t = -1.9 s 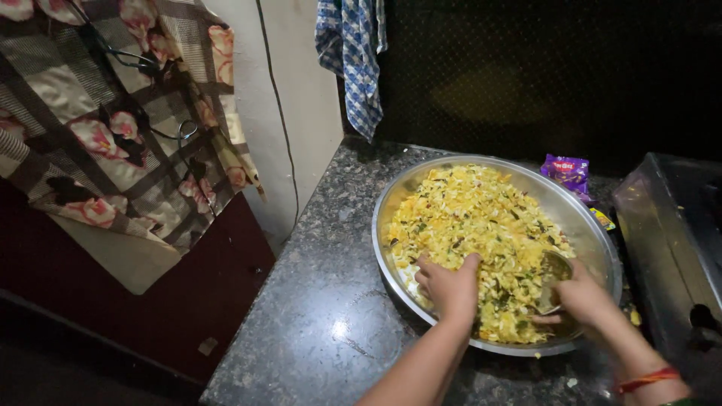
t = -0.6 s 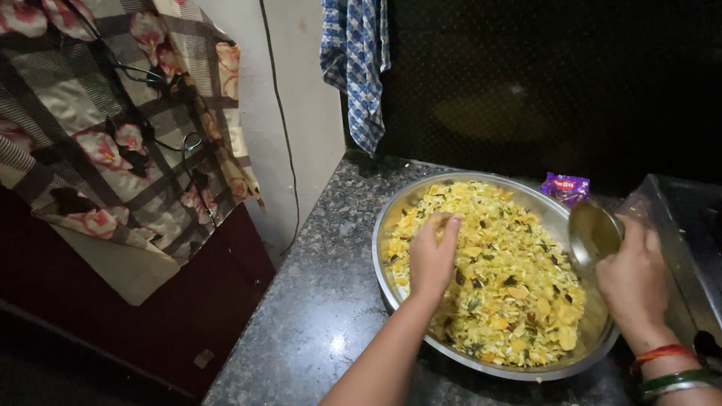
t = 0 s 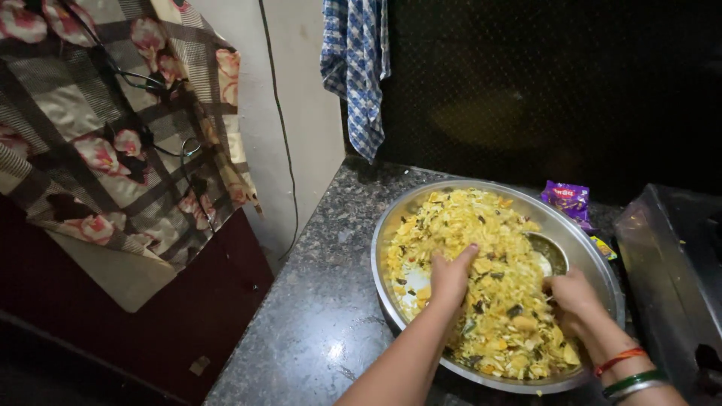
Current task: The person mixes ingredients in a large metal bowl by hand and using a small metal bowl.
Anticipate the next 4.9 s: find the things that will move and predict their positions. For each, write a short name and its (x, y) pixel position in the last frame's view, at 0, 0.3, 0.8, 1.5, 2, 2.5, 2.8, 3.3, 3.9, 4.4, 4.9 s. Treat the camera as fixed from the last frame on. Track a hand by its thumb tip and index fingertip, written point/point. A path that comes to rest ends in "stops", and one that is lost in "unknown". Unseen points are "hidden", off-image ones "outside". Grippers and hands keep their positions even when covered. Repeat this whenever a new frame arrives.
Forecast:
small metal bowl: (546, 262) (549, 223) (578, 224) (546, 233) (506, 215) (498, 216) (530, 202) (482, 224) (546, 220) (541, 261) (519, 221)
left hand: (474, 246)/(440, 247) (467, 209)/(451, 219) (456, 205)/(460, 219) (419, 204)/(407, 223) (422, 200)/(420, 210) (446, 185)/(452, 204) (435, 192)/(438, 202) (438, 204)/(430, 217) (442, 199)/(449, 220) (453, 242)/(449, 250) (453, 193)/(445, 199)
right hand: (543, 285)/(542, 279) (561, 251)/(561, 215) (610, 233)/(604, 198) (571, 240)/(567, 208) (531, 223)/(519, 201) (522, 228)/(505, 203) (564, 208)/(543, 180) (515, 229)/(500, 209) (580, 226)/(566, 192) (550, 275)/(548, 273) (538, 247)/(518, 214)

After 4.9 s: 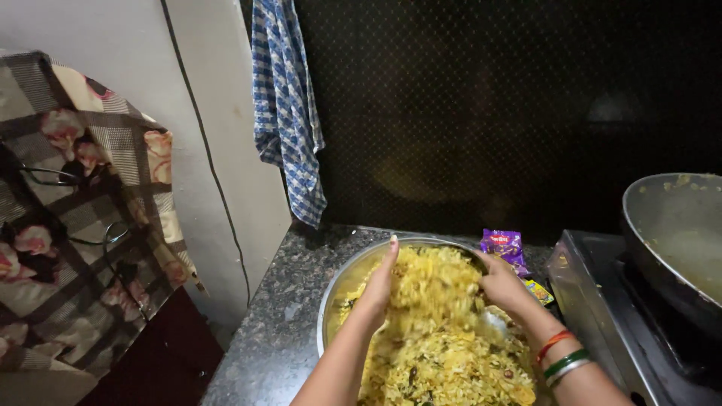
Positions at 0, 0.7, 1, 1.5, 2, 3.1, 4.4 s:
small metal bowl: (463, 262) (524, 324) (500, 319) (480, 267) (539, 319) (489, 266) (496, 317)
left hand: (396, 245)/(393, 249) (394, 299)/(358, 305) (425, 302)/(424, 305) (430, 262)/(399, 271) (411, 305)/(380, 312) (420, 261)/(415, 265) (443, 316)/(433, 320)
right hand: (482, 285)/(461, 255) (535, 315)/(538, 310) (510, 333)/(506, 333) (493, 291)/(482, 257) (554, 307)/(556, 286) (499, 291)/(491, 250) (499, 330)/(496, 308)

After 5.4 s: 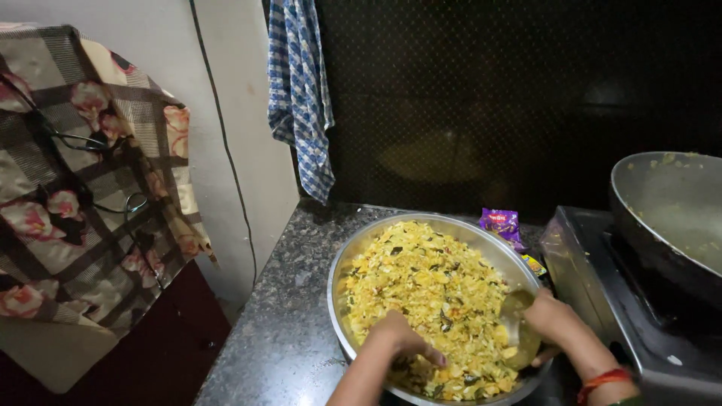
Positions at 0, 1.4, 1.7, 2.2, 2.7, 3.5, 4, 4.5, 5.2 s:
small metal bowl: (518, 327) (497, 239) (471, 237) (442, 242) (446, 240) (490, 242) (487, 287) (473, 272) (497, 257)
yellow flaky snack mixture: (429, 310) (433, 297) (429, 292) (425, 287) (427, 288) (427, 292) (426, 299) (427, 298) (432, 295)
left hand: (440, 363)/(399, 335) (373, 247)/(363, 246) (376, 234)/(368, 238) (382, 233)/(393, 248) (381, 229)/(383, 243) (375, 228)/(380, 254) (389, 261)/(404, 280) (390, 236)/(389, 248) (373, 241)/(390, 261)
right hand: (524, 308)/(538, 296) (520, 244)/(515, 222) (495, 247)/(488, 225) (458, 254)/(448, 232) (462, 249)/(456, 233) (511, 243)/(503, 214) (498, 298)/(495, 298) (471, 285)/(464, 281) (521, 269)/(513, 237)

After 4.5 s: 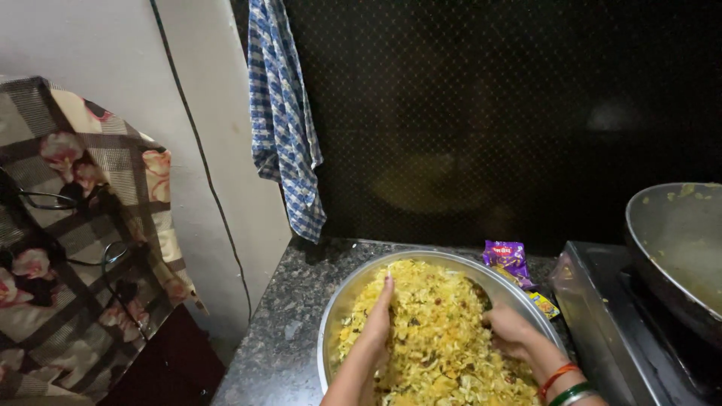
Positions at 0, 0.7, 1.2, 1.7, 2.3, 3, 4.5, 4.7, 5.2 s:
small metal bowl: (482, 304) (507, 292) (510, 331) (488, 297) (474, 274) (443, 273) (403, 262) (380, 275) (447, 283)
yellow flaky snack mixture: (434, 338) (439, 339) (437, 339) (440, 338) (439, 343) (429, 331) (417, 332) (412, 338) (439, 337)
left hand: (391, 277)/(391, 286) (373, 282)/(392, 300) (403, 313)/(394, 324) (402, 274)/(404, 291) (406, 270)/(411, 294) (362, 280)/(359, 290) (365, 288)/(372, 291) (366, 288)/(368, 279) (371, 304)/(366, 299)
right hand: (480, 320)/(473, 314) (533, 305)/(522, 269) (527, 336)/(517, 323) (488, 319)/(479, 315) (508, 285)/(487, 252) (472, 276)/(446, 255) (421, 258)/(409, 242) (399, 268)/(376, 257) (474, 277)/(441, 269)

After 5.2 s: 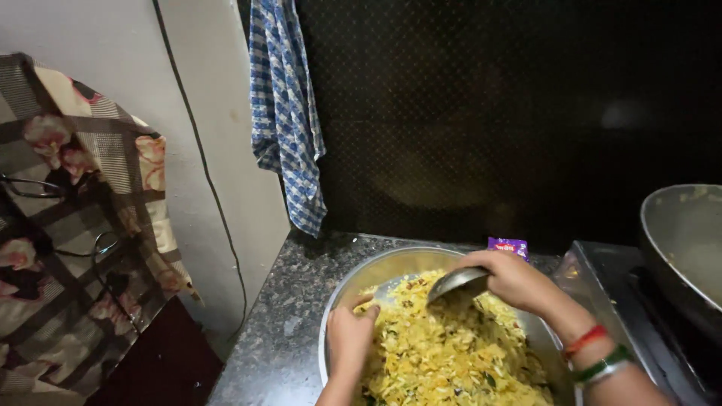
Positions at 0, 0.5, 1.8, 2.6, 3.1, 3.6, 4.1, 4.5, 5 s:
small metal bowl: (458, 289) (513, 314) (537, 334) (470, 282) (536, 324) (529, 351) (493, 318) (481, 285) (545, 357)
yellow flaky snack mixture: (448, 344) (447, 348) (445, 350) (448, 355) (448, 356) (442, 353) (445, 355) (453, 370) (444, 355)
left hand: (376, 307)/(371, 301) (395, 306)/(367, 317) (398, 326)/(362, 326) (422, 279)/(417, 287) (405, 339)/(368, 345) (410, 332)/(379, 342) (413, 300)/(421, 303) (415, 272)/(420, 280) (426, 350)/(391, 360)
right hand: (487, 283)/(452, 274) (533, 310)/(533, 294) (556, 321)/(560, 300) (497, 300)/(488, 267) (546, 316)/(553, 301) (547, 354)/(537, 330) (488, 340)/(477, 313) (517, 306)/(498, 263) (547, 331)/(558, 308)

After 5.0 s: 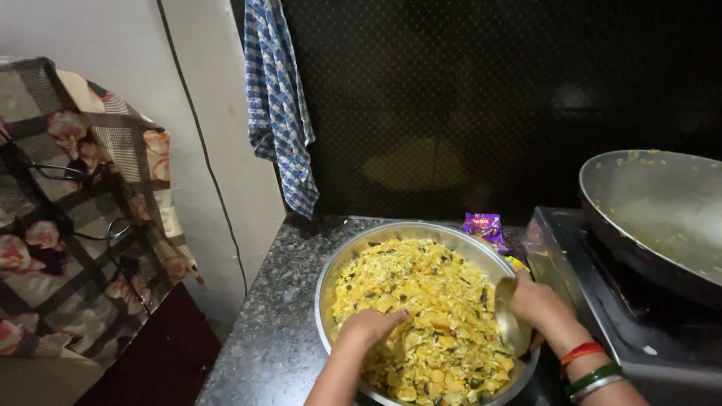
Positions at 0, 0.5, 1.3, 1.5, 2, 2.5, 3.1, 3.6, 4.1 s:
small metal bowl: (512, 316) (493, 324) (451, 248) (459, 250) (472, 285) (481, 279) (484, 275) (482, 273) (477, 275)
left hand: (407, 314)/(376, 328) (413, 309)/(389, 324) (414, 247)/(408, 255) (411, 263)/(414, 270) (378, 300)/(383, 284) (362, 296)/(366, 292) (370, 300)/(367, 292) (366, 301)/(361, 280) (370, 296)/(363, 284)
right hand: (512, 293)/(523, 273) (497, 333)/(491, 304) (477, 264)/(459, 228) (489, 260)/(468, 223) (496, 294)/(498, 269) (501, 284)/(512, 281) (501, 289)/(512, 265) (501, 296)/(506, 265) (497, 297)/(502, 265)

